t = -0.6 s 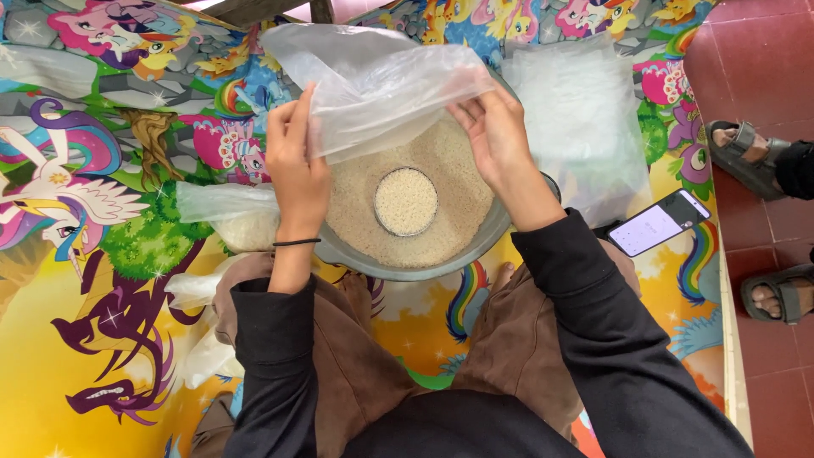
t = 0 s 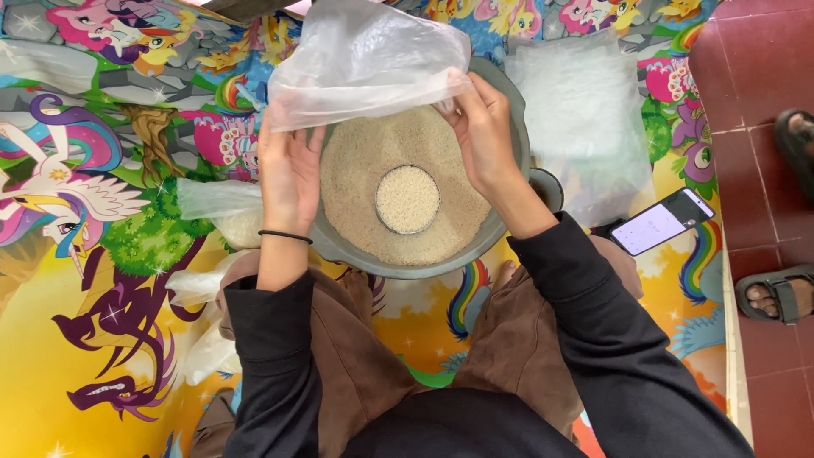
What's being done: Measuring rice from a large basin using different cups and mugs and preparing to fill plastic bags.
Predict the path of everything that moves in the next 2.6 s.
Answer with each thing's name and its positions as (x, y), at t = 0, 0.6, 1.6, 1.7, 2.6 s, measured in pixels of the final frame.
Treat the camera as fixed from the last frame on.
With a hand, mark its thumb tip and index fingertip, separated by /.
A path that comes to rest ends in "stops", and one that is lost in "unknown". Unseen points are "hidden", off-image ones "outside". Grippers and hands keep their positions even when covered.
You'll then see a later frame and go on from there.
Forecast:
translucent plastic bag: (371, 66) (386, 107) (387, 102) (392, 104) (373, 111)
left hand: (284, 114)/(290, 92) (280, 122)/(293, 102) (266, 132)/(275, 135) (274, 136)/(286, 137) (252, 125)/(270, 140)
right hand: (456, 77)/(444, 94) (463, 81)/(440, 84) (479, 97)/(451, 102) (485, 93)/(482, 105) (466, 93)/(444, 114)

